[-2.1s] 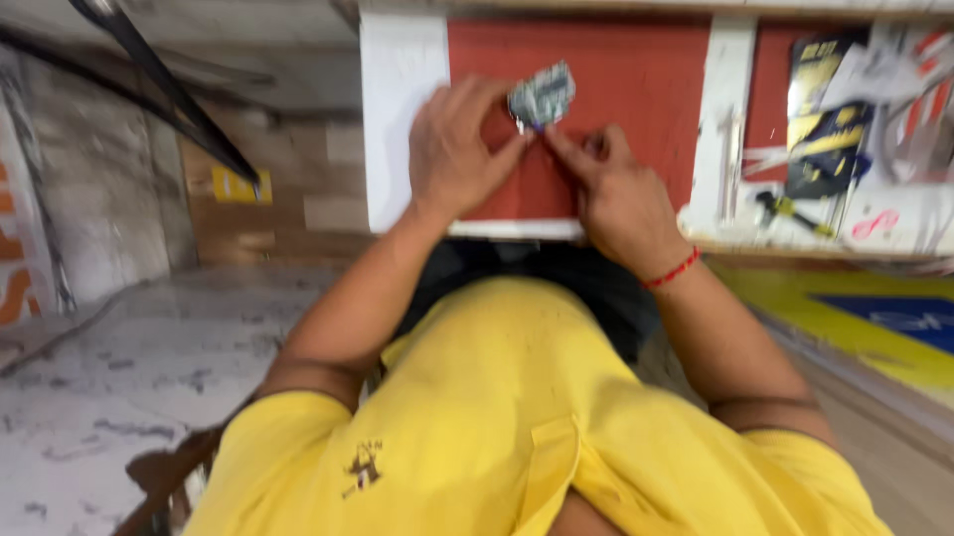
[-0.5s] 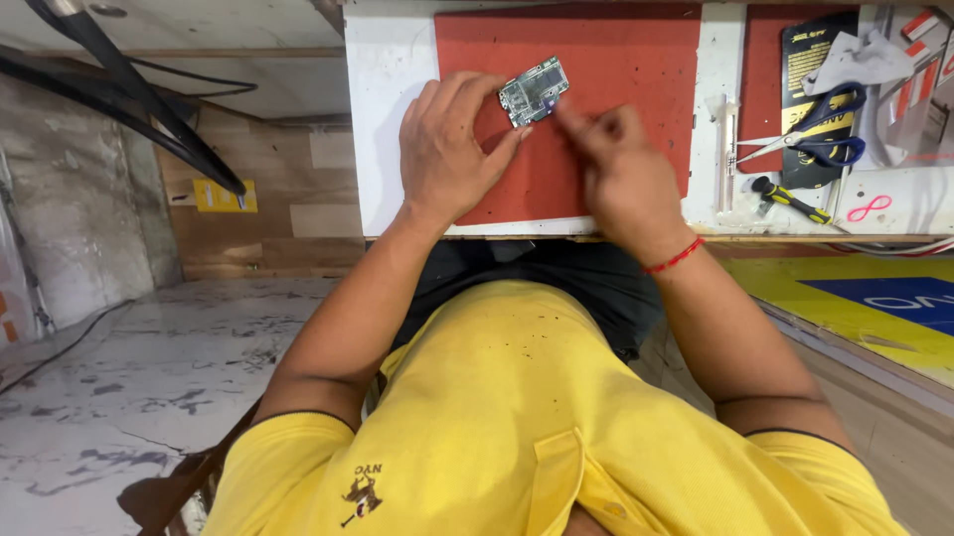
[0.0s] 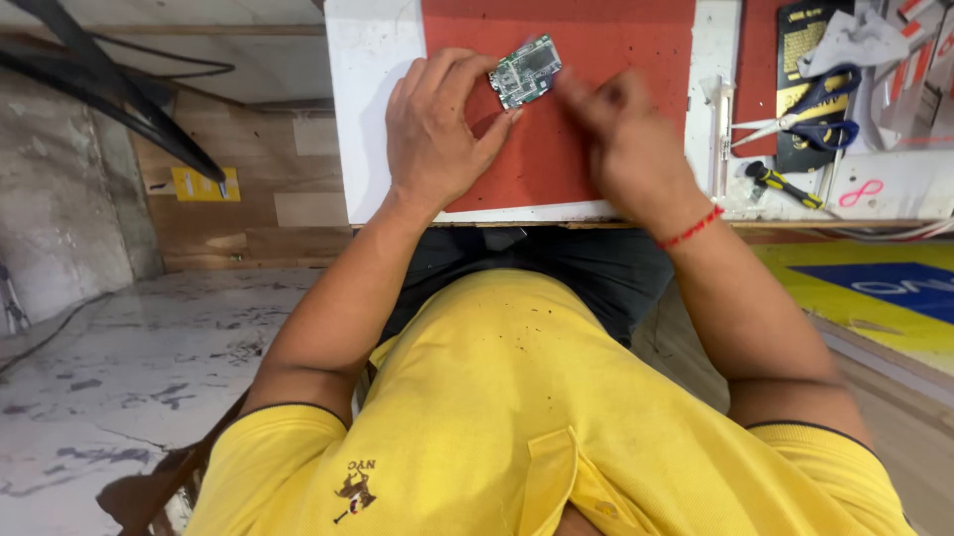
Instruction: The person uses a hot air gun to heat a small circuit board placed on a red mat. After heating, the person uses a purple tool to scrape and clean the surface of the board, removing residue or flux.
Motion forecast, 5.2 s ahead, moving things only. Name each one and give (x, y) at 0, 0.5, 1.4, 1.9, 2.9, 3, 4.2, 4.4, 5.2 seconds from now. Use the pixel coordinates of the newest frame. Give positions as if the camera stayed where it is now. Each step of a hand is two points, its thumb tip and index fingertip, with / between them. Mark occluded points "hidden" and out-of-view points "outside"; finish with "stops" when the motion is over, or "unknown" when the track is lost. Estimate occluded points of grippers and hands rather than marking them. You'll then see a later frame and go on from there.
small green circuit board: (525, 73) (527, 65) (530, 70) (533, 70) (522, 57) (520, 69) (518, 55) (520, 54) (517, 68)
purple-handled cleaning brush: (555, 85) (525, 103) (527, 93) (550, 86) (538, 89) (565, 66) (537, 91) (520, 79) (523, 84)
left hand: (514, 113)/(493, 65) (513, 116)/(493, 64) (511, 120)/(492, 71) (520, 115)/(501, 66) (508, 100)/(484, 31) (505, 106)/(482, 38) (505, 98)/(483, 46) stops
right hand: (602, 135)/(557, 84) (589, 139)/(553, 89) (575, 143)/(541, 91) (570, 128)/(551, 88) (585, 135)/(549, 81) (585, 132)/(557, 85) (581, 124)/(551, 79) (572, 121)/(544, 75) (561, 128)/(529, 86)

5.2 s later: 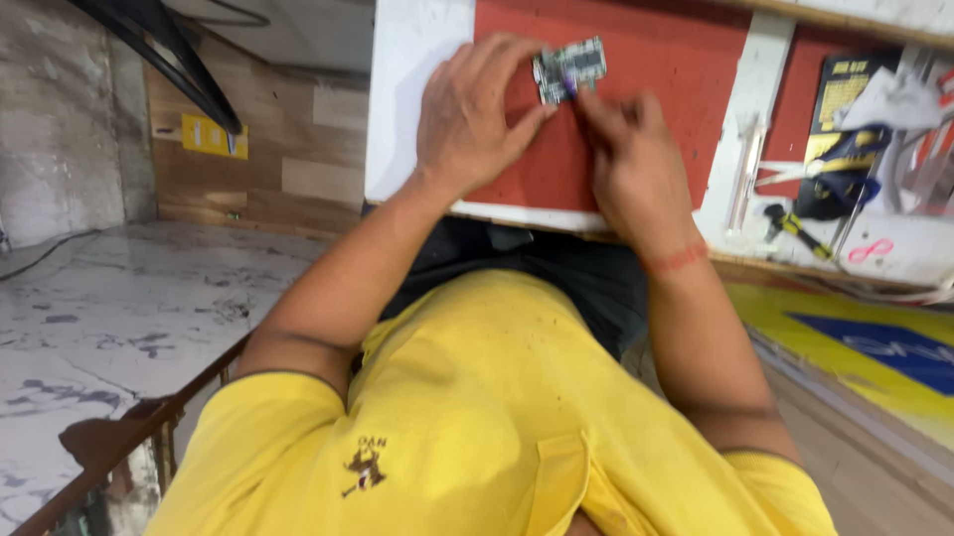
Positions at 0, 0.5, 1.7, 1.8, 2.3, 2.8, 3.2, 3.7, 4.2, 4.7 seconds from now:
purple-handled cleaning brush: (571, 88) (614, 63) (606, 58) (589, 76) (608, 70) (617, 53) (602, 59) (596, 94) (616, 77) (599, 93)
left hand: (546, 110)/(534, 46) (551, 101)/(542, 48) (554, 105)/(544, 52) (555, 104)/(546, 51) (550, 103)/(541, 46) (554, 99)/(547, 41) (549, 102)/(539, 47) (553, 112)/(544, 53) (549, 120)/(539, 65) (550, 120)/(539, 65)
right hand: (601, 139)/(577, 90) (619, 133)/(602, 83) (633, 128)/(609, 77) (631, 126)/(605, 74) (618, 140)/(602, 86) (635, 140)/(604, 80) (619, 119)/(606, 69) (614, 139)/(593, 91) (628, 149)/(603, 92) (618, 155)/(597, 100)

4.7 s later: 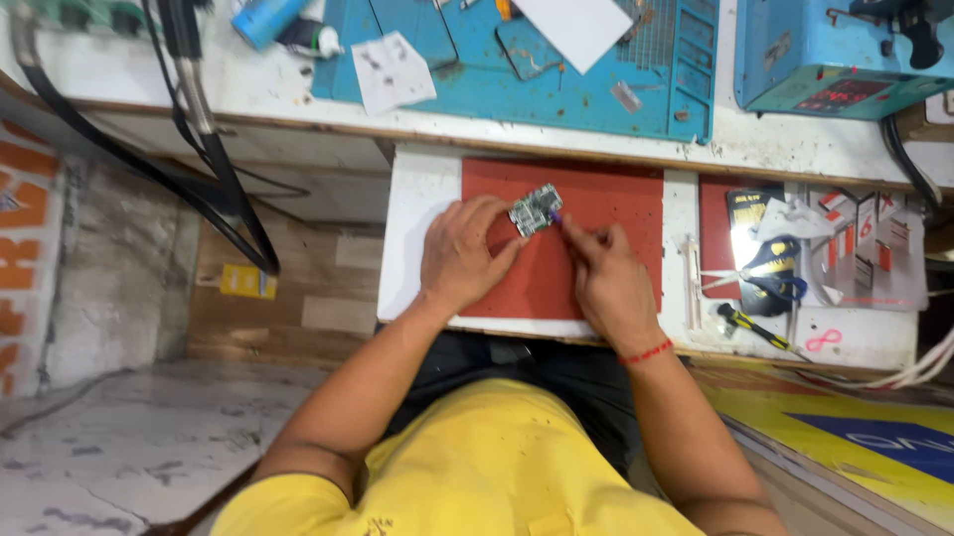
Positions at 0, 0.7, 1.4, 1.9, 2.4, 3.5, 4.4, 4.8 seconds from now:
small green circuit board: (535, 210) (513, 188) (527, 212) (520, 209) (528, 205) (532, 212) (539, 196) (539, 204)
purple-handled cleaning brush: (556, 219) (544, 227) (565, 208) (543, 224) (529, 226) (539, 219) (526, 218) (558, 204)
left hand: (520, 240)/(507, 202) (507, 219)/(498, 185) (518, 236)/(503, 206) (518, 227)/(502, 192) (522, 225)/(497, 192) (517, 232)/(501, 197) (519, 233)/(515, 187) (517, 232)/(506, 186)
right hand: (578, 263)/(555, 223) (586, 267)/(558, 231) (587, 259)/(564, 218) (564, 250)/(550, 218) (568, 254)/(544, 220) (571, 250)/(548, 217) (558, 255)/(540, 222) (570, 253)/(554, 217)

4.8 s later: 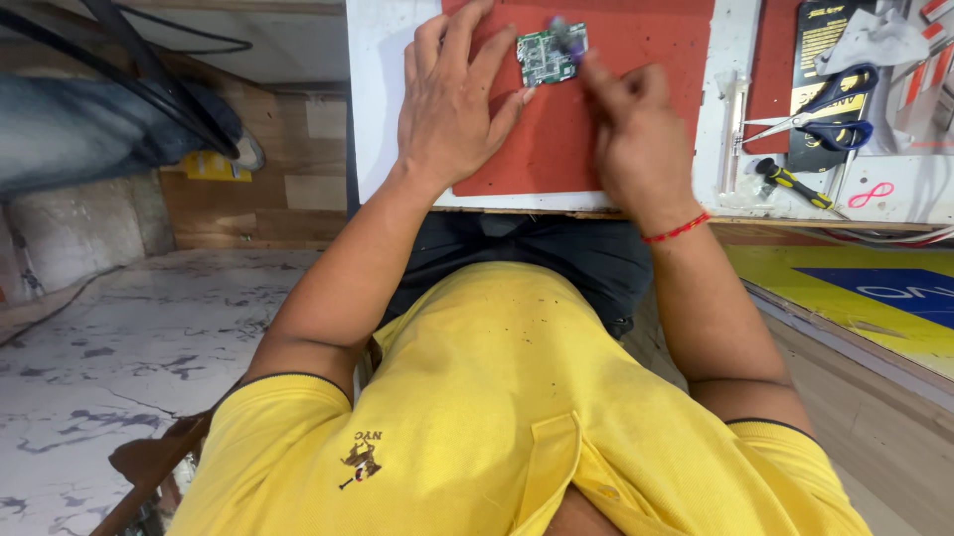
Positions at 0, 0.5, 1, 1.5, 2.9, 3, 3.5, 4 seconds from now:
small green circuit board: (552, 54) (560, 48) (549, 39) (547, 61) (539, 59) stops
purple-handled cleaning brush: (577, 51) (553, 83) (558, 61) (555, 80) (569, 73) (562, 44) (566, 77) (556, 76)
left hand: (524, 96)/(508, 29) (539, 93)/(528, 28) (540, 93)/(517, 47) (540, 98)/(513, 54) (532, 92)/(506, 46) (530, 90)/(505, 45) (525, 100)/(511, 41) (529, 97)/(513, 38)
right hand: (591, 119)/(571, 70) (583, 130)/(560, 83) (599, 115)/(577, 70) (608, 132)/(575, 76) (599, 108)/(579, 58) (602, 117)/(568, 64) (599, 128)/(579, 80) (593, 129)/(563, 83)

